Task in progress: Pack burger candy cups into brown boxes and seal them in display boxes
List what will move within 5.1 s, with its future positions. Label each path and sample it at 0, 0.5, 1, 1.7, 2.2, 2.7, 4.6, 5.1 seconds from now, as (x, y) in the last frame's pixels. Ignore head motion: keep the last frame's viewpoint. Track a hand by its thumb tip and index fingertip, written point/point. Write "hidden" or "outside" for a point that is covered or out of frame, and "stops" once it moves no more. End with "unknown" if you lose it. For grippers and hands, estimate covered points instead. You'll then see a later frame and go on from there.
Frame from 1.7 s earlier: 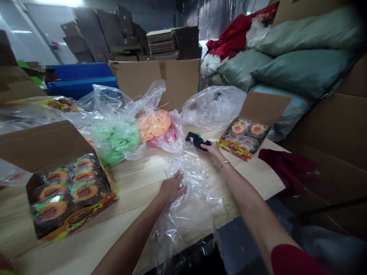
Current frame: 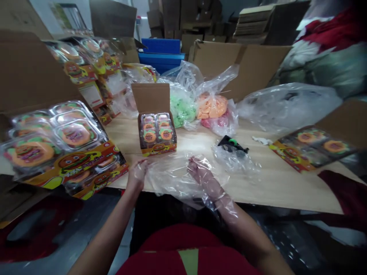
burger candy display box: (157, 131) (157, 131) (157, 131) (157, 132) (165, 138) (194, 157) (193, 155) (193, 175)
clear plastic wrapping bag: (181, 180) (180, 182) (162, 182) (128, 206) (113, 216) hidden (179, 208) (173, 231)
left hand: (148, 158)/(145, 160) (149, 173)/(153, 164) (185, 192)/(196, 187) (147, 204)/(137, 216) (141, 202)/(138, 207) unknown
right hand: (192, 157)/(191, 160) (196, 157)/(195, 158) (188, 163)/(187, 164) (176, 132)/(174, 133) (185, 138)/(183, 141) (220, 167)/(219, 156) (231, 157)/(214, 156) (227, 196)/(214, 179)

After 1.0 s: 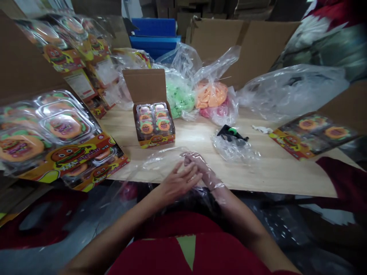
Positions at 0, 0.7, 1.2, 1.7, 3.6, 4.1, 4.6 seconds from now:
burger candy display box: (154, 123) (154, 124) (162, 130) (192, 148) (191, 147) (191, 166) (201, 211)
clear plastic wrapping bag: (161, 174) (127, 198) (113, 207) hidden (178, 198) (172, 220) (157, 272)
left hand: (183, 183)/(194, 177) (145, 195)/(137, 207) (141, 193)/(138, 199) unknown
right hand: (186, 154)/(185, 156) (173, 123)/(171, 125) (183, 129)/(181, 132) (218, 157)/(217, 146) (230, 147)/(213, 146) (225, 185)/(212, 170) outside/(199, 195)

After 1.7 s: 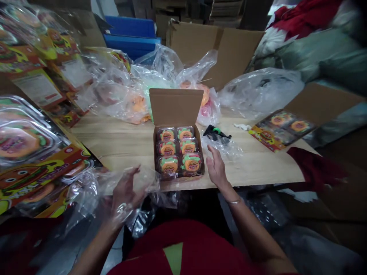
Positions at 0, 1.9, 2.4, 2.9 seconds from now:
burger candy display box: (178, 151) (178, 149) (179, 170) (190, 222)
clear plastic wrapping bag: hidden (168, 205) (161, 233) outside
right hand: (205, 158)/(203, 147) (215, 147)/(199, 147) (214, 185)/(200, 171) outside/(187, 204)

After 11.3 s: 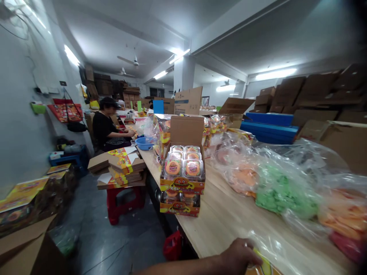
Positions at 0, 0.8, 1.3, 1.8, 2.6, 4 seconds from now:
burger candy display box: (265, 265) outside hidden (268, 238) outside outside
clear plastic wrapping bag: (272, 252) outside outside (269, 217) (330, 258) (323, 209)
left hand: (264, 262)/(258, 260) (265, 213)/(251, 231) (352, 123)/outside (243, 219)/(224, 193) (282, 189)/(284, 199) (293, 166)/(291, 169)

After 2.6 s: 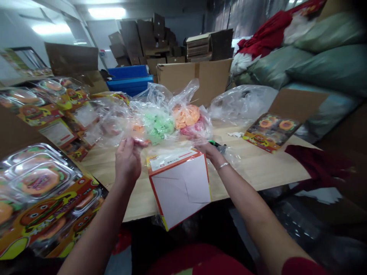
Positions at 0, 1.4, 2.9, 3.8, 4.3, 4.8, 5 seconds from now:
burger candy display box: (179, 186) (165, 173) stops
clear plastic wrapping bag: (169, 153) (151, 134) (162, 142) (157, 132) (162, 129) (163, 130) (162, 140)
left hand: (133, 137)/(137, 143) (119, 116)/(127, 119) (113, 112)/(114, 118) (104, 106)/(105, 114) (101, 109)/(102, 110) (103, 109)/(105, 113) (99, 121)/(102, 127)
right hand: (190, 144)/(188, 137) (127, 103)/(126, 106) (216, 184)/(226, 151) (197, 107)/(200, 114) (207, 99)/(206, 104) (209, 101)/(211, 108) (211, 113)/(212, 120)

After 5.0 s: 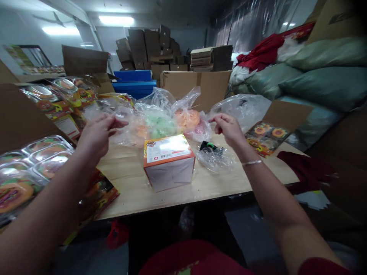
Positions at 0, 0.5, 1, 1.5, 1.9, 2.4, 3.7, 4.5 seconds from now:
clear plastic wrapping bag: (169, 136) (170, 152) (167, 156) (167, 155) (167, 155) (160, 156) (167, 152) (166, 154)
left hand: (115, 116)/(118, 121) (120, 163)/(124, 160) (117, 182)/(124, 180) (119, 124)/(114, 122) (127, 124)/(125, 125) (132, 173)/(137, 176) (167, 165)/(164, 148) (158, 135)/(154, 137)
right hand: (212, 116)/(212, 121) (216, 147)/(214, 147) (221, 156)/(219, 157) (232, 134)/(232, 129) (152, 168)/(152, 165) (154, 163)/(160, 159) (176, 162)/(175, 153) (179, 161)/(182, 159)

